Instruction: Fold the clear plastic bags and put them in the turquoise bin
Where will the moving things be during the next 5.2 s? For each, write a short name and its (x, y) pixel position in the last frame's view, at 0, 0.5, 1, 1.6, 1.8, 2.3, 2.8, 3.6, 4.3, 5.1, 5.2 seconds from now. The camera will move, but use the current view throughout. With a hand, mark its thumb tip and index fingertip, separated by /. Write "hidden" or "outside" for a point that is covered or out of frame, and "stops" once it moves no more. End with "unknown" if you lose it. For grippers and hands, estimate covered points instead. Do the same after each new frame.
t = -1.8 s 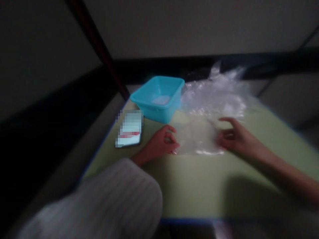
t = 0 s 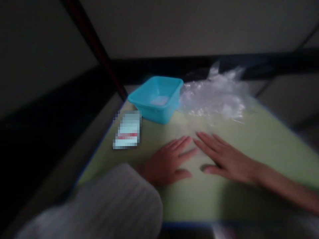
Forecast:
clear plastic bag: (195, 137) (195, 136) (196, 136) (197, 133) (198, 132) (205, 172) (195, 152) (196, 155) (197, 157) (195, 150) (194, 153)
left hand: (192, 178)/(197, 150) (185, 168)/(188, 140) (178, 162)/(182, 149) (179, 155)/(182, 148) (177, 149)/(182, 149) (175, 136)/(176, 146) (176, 146)/(168, 131) (173, 143)/(175, 138) (180, 150)/(185, 154) stops
right hand: (204, 171)/(195, 141) (210, 163)/(200, 141) (219, 155)/(217, 156) (223, 147)/(215, 147) (224, 143)/(218, 143) (218, 136)/(223, 141) (217, 145)/(222, 148) (214, 167)/(204, 135) (225, 176)/(229, 181) (228, 173)/(220, 174) (226, 173)/(220, 173)

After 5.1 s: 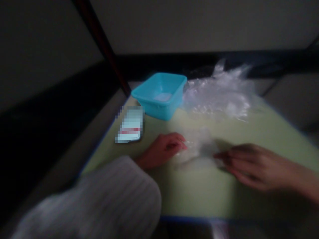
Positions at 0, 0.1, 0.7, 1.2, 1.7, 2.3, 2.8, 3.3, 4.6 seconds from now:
clear plastic bag: (196, 147) (196, 150) (193, 147) (194, 137) (193, 138) (193, 138) (194, 135) (187, 136) (187, 134)
left hand: (183, 147)/(186, 151) (183, 147)/(186, 152) (175, 139)/(177, 137) (171, 137)/(173, 133) (173, 137)/(172, 131) (170, 133)/(168, 127) (183, 156)/(193, 153) (171, 136)/(174, 130) (192, 177)/(201, 148)
right hand: (230, 171)/(221, 171) (228, 171)/(221, 171) (222, 156)/(213, 154) (211, 137)/(215, 133) (211, 135)/(212, 128) (216, 135)/(210, 127) (217, 135)/(210, 122) (214, 151)/(208, 153) (215, 158)/(204, 153)

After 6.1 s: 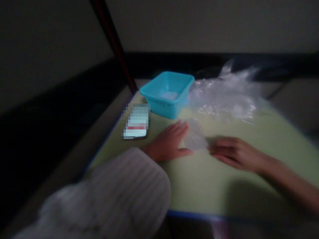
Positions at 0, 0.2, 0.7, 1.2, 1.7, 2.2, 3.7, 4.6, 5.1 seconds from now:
clear plastic bag: (195, 135) (196, 135) (199, 141) (207, 147) (207, 149) (204, 152) (205, 153) (203, 153) (203, 152)
left hand: (191, 154)/(188, 128) (191, 154)/(188, 128) (201, 194)/(211, 160) (213, 230)/(226, 183) (213, 234)/(225, 183) (212, 232)/(225, 181) (197, 178)/(202, 157) (193, 178)/(198, 164) (191, 167)/(195, 160)
right hand: (215, 157)/(208, 155) (215, 158)/(208, 155) (222, 179)/(209, 172) (219, 199)/(193, 163) (213, 187)/(191, 151) (207, 161)/(193, 138) (223, 164)/(218, 165) (220, 181)/(224, 185) (219, 184)/(223, 186)

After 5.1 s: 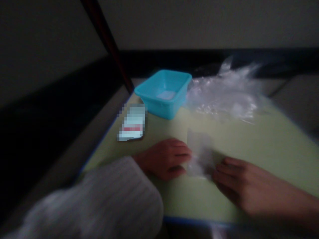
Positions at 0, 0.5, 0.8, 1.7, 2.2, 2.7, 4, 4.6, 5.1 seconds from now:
clear plastic bag: (201, 154) (200, 152) (200, 151) (203, 142) (202, 141) (199, 141) (199, 142) (200, 141) (203, 137)
left hand: (187, 171)/(192, 163) (190, 177)/(191, 163) (190, 167)/(190, 162) (190, 149)/(188, 153) (188, 145)/(188, 127) (187, 143)/(186, 123) (197, 170)/(199, 141) (195, 167)/(196, 140) (191, 140)/(189, 148)
right hand: (217, 188)/(222, 191) (218, 182)/(214, 180) (220, 177)/(216, 177) (213, 147)/(218, 152) (210, 139)/(215, 130) (199, 165)/(194, 138) (203, 170)/(198, 138) (214, 155)/(210, 156) (212, 134)/(214, 132)

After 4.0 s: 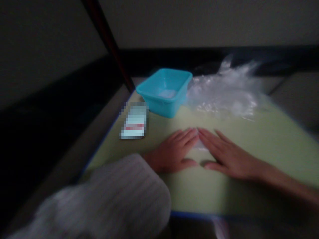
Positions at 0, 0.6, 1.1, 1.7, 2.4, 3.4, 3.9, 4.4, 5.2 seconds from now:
clear plastic bag: (200, 139) (201, 138) (204, 134) (197, 133) (194, 139) (230, 91) (208, 119) (204, 123) (202, 122)
turquoise plastic bin: (165, 92) (165, 92) (165, 92) (165, 92) (165, 92) (192, 104) (209, 123) (210, 125) (207, 122)
left hand: (198, 166)/(200, 138) (197, 164)/(197, 137) (192, 137)/(190, 145) (190, 135)/(188, 141) (152, 99)/(151, 102) (152, 95)/(156, 101) (166, 109)/(168, 111) stops
right hand: (204, 167)/(199, 135) (215, 151)/(211, 152) (213, 130)/(214, 129) (202, 129)/(208, 118) (200, 133)/(204, 123) (238, 85)/(245, 83) (221, 113)/(204, 112) (207, 122)/(191, 119) (209, 118)/(197, 119)

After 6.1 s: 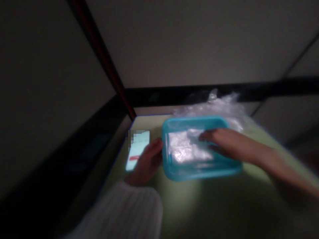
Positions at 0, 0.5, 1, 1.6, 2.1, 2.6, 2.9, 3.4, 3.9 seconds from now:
right hand: (209, 144)/(201, 143) (207, 149)/(201, 149) (209, 156)/(200, 150) (211, 157)/(202, 154) (205, 157)/(200, 156) (201, 159)/(200, 162) (203, 154)/(203, 156) (203, 151)/(203, 153) (201, 153)/(200, 154)

